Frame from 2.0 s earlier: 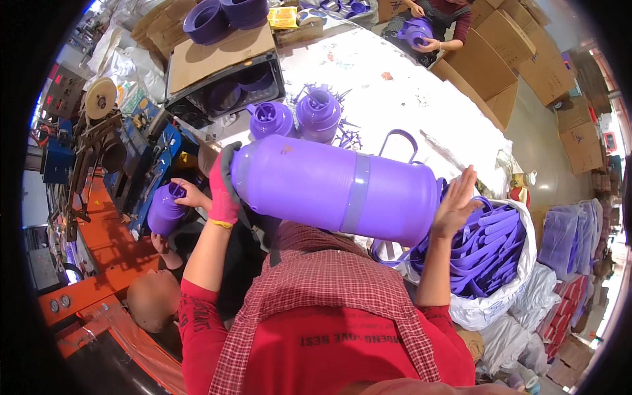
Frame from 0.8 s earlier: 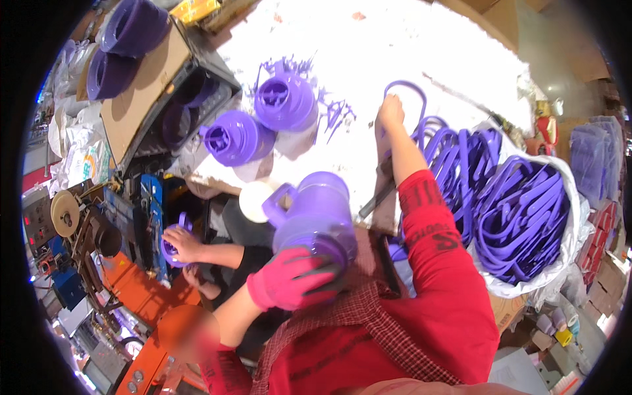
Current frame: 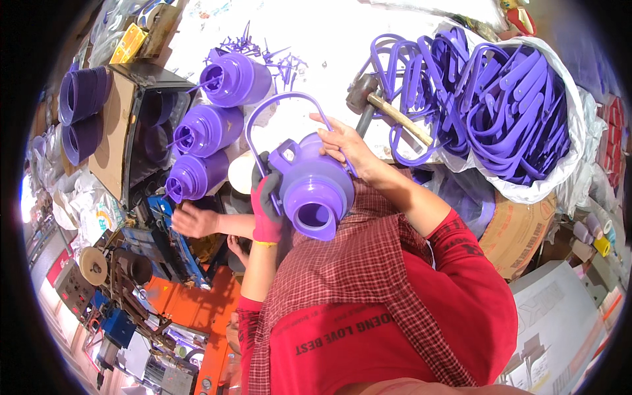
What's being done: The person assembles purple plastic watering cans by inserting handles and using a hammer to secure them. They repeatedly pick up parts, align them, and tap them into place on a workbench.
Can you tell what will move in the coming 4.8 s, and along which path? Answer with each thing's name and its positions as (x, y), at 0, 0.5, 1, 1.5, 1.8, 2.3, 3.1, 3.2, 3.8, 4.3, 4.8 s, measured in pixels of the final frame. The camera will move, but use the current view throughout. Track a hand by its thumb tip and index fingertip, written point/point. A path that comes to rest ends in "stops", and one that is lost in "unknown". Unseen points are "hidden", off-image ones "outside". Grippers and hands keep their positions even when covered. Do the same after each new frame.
tall purple flask body: (314, 186) (333, 178) (336, 194) (327, 201) (337, 173) outside outside stops
purple arched carry handle: (286, 95) (260, 124) (245, 117) (259, 120) (282, 88) outside outside outside outside stops
purple flask shell with spout: (237, 80) (237, 80) (237, 80) (237, 80) (237, 80) (246, 37) (308, 147) (305, 151) stops
dark metal pipe: (365, 120) (365, 120) (365, 120) (365, 120) (365, 120) (365, 120) (365, 120) (365, 120) (414, 122) (313, 187) (319, 147)
left hand: (274, 178)/(268, 157) (293, 187)/(286, 157) (293, 178)/(277, 163) (278, 179)/(269, 156) (295, 163)/(285, 138) (262, 46)/(238, 35) (320, 174)/(301, 147) (325, 177)/(302, 151) (339, 162)/(306, 138) (342, 157)/(310, 133) (346, 160)/(312, 135)
right hand: (322, 132)/(314, 120) (330, 134)/(320, 113) (362, 96)/(330, 119) (372, 216)/(343, 131) (352, 224)/(325, 185) outside (377, 107)/(378, 93) (382, 118)/(381, 100) (403, 125)/(402, 118) (314, 201)/(321, 176) (337, 112)/(344, 121)

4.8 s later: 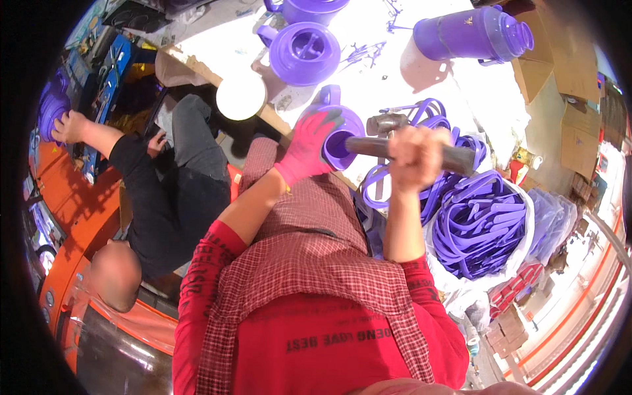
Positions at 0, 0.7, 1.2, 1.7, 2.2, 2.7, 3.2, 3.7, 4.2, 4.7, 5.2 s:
purple flask shell with spout: (336, 134) (330, 142) (306, 127) (294, 146) (320, 144) (328, 128) (344, 139) (314, 147) (306, 135) (319, 126) (321, 117)
dark metal pipe: (407, 153) (357, 85) stops
small clear gasket ring: hidden hidden hidden outside outside (417, 144) (369, 159) (336, 162) hidden hidden hidden
left hand: (342, 162)/(341, 119) (332, 193)/(337, 155) (323, 168)/(310, 124) (309, 180)/(299, 150) (334, 165)/(336, 136) (349, 160)/(334, 103) (356, 182)/(368, 133) (334, 183)/(334, 139) (316, 166)/(302, 122) (336, 170)/(333, 123) (353, 165)/(352, 121)
right hand: (431, 141)/(423, 149) (383, 59)/(400, 45) outside outside outside (410, 162)/(403, 126) (362, 181)/(360, 164) (334, 183)/(329, 172) (343, 109)/(340, 92) (320, 27)/(313, 18) outside

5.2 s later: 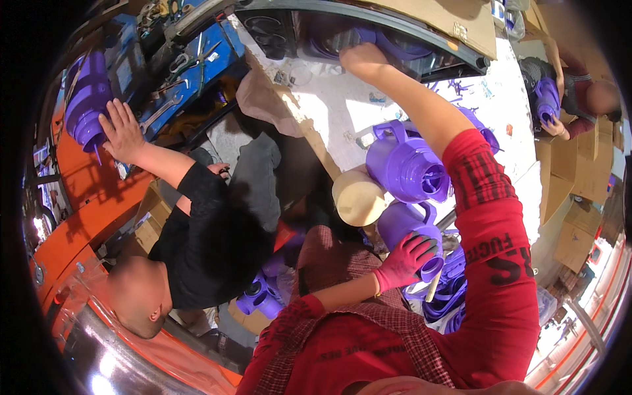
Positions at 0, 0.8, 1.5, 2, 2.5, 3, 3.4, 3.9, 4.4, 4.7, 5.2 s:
purple flask shell with spout: (410, 237) (432, 254) stops
wooden-handled hammer: (433, 286) (433, 286) (433, 286) (433, 286) (443, 251) (469, 296) (492, 361) (443, 316) (436, 242) (432, 247) (432, 247)
cream plastic cylinder: (358, 197) (358, 197) (358, 197) (358, 197) (358, 197) (419, 268) (426, 272) (433, 274) (435, 286) (350, 213) hidden
translucent purple collar ring: (341, 41) (428, 266) (419, 248) (416, 246) (422, 252) stops
left hand: (419, 280)/(433, 251) (401, 280)/(424, 242) (380, 244)/(416, 217) (379, 237)/(415, 218) (360, 226)/(366, 188) (399, 287)/(428, 249) (410, 289)/(452, 253) (419, 290)/(454, 255) (411, 302)/(458, 276) (353, 234)/(340, 183) (329, 206)/(343, 176)
right hand: (353, 61)/(350, 58) (431, 274)/(439, 257) (401, 268)/(434, 252) (397, 263)/(430, 249) (429, 258)/(445, 252) (455, 289)/(457, 283) (463, 328)/(466, 319) (417, 306)/(434, 287) (422, 248)/(436, 241) (399, 284)/(396, 284) (341, 288)/(341, 288)

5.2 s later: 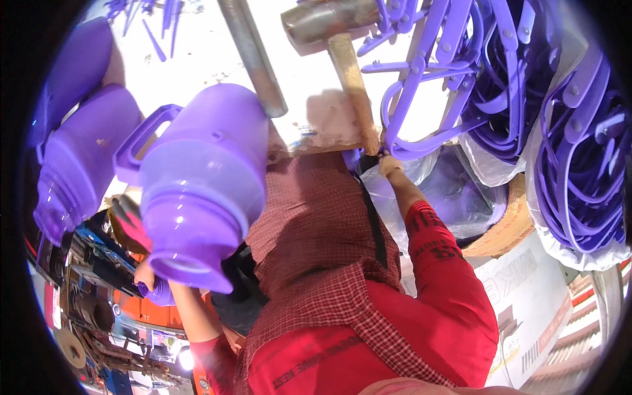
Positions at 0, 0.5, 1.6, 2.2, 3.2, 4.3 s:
purple flask shell with spout: (205, 178) (205, 178) (163, 160) (146, 178) (185, 294) (146, 366)
translucent purple collar ring: (200, 193) (200, 193) (158, 212) hidden hidden hidden
left hand: (171, 213)/(129, 208) (164, 258)/(111, 248) (166, 250)/(146, 231) (113, 256)/(117, 229) (156, 273)/(146, 248) (104, 348)/(85, 324)
right hand: (384, 164)/(386, 162) (407, 171)/(410, 172) (431, 139)/(434, 125) (378, 152)/(393, 147) outside/(574, 361) unknown

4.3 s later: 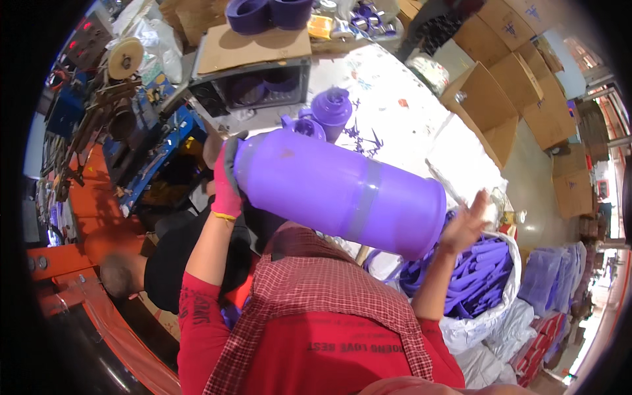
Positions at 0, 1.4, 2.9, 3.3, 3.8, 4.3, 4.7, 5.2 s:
purple flask shell with spout: (306, 186) (323, 216) (343, 232) (345, 231) (337, 220) (437, 122) (429, 117) (429, 114)
purple flask shell with spout: (331, 112) (331, 112) (331, 112) (331, 112) (331, 112) (330, 114) (351, 104) (335, 205)
purple flask base section: (407, 214) (340, 217) hidden hidden hidden (404, 137) (407, 131) (404, 131)
purple arched carry handle: hidden (414, 192) (357, 169) (360, 167) (349, 189) (429, 99) (440, 133) (437, 133)
left hand: (240, 143)/(251, 132) (315, 234)/(316, 209) (325, 200)/(333, 192) (331, 197)/(337, 188) (319, 206)/(320, 195) (336, 118)/(324, 104) (340, 106)/(339, 94) (330, 229)/(342, 197)
right hand: (468, 231)/(445, 193) (403, 197)/(408, 197) (373, 206)/(370, 197) (381, 208)/(377, 203) (347, 249)/(348, 206) (445, 124)/(474, 114) (443, 112)/(463, 107) (378, 190)/(384, 185)

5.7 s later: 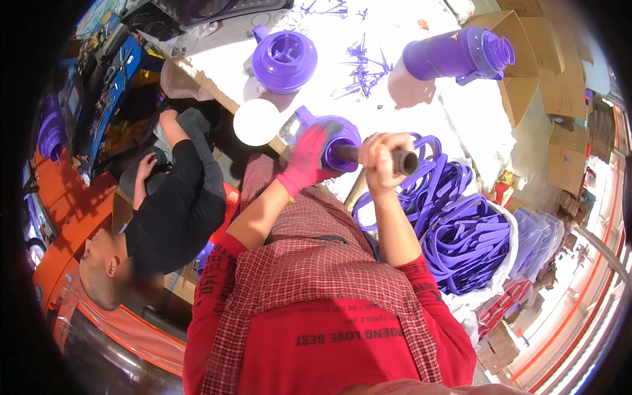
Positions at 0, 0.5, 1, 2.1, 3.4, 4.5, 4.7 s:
purple flask shell with spout: (332, 143) (334, 146) (338, 130) (328, 150) (351, 159) (322, 173) (317, 174)
dark metal pipe: (373, 156) (402, 148) (385, 121) (364, 106) stops
small clear gasket ring: hidden hidden hidden (404, 148) (370, 180) (338, 186) (335, 188)
left hand: (346, 169)/(339, 123) (341, 173)/(347, 133) (342, 178)/(356, 144) (333, 188)/(333, 135) (357, 197)/(370, 158) (334, 206)/(337, 166) (334, 211)/(338, 169)
right hand: (379, 145)/(388, 149) (439, 146)/(428, 149) (380, 142)/(373, 137) (394, 149)/(391, 150) (357, 196)/(360, 186) (334, 203)/(334, 196) (334, 204)/(332, 195)

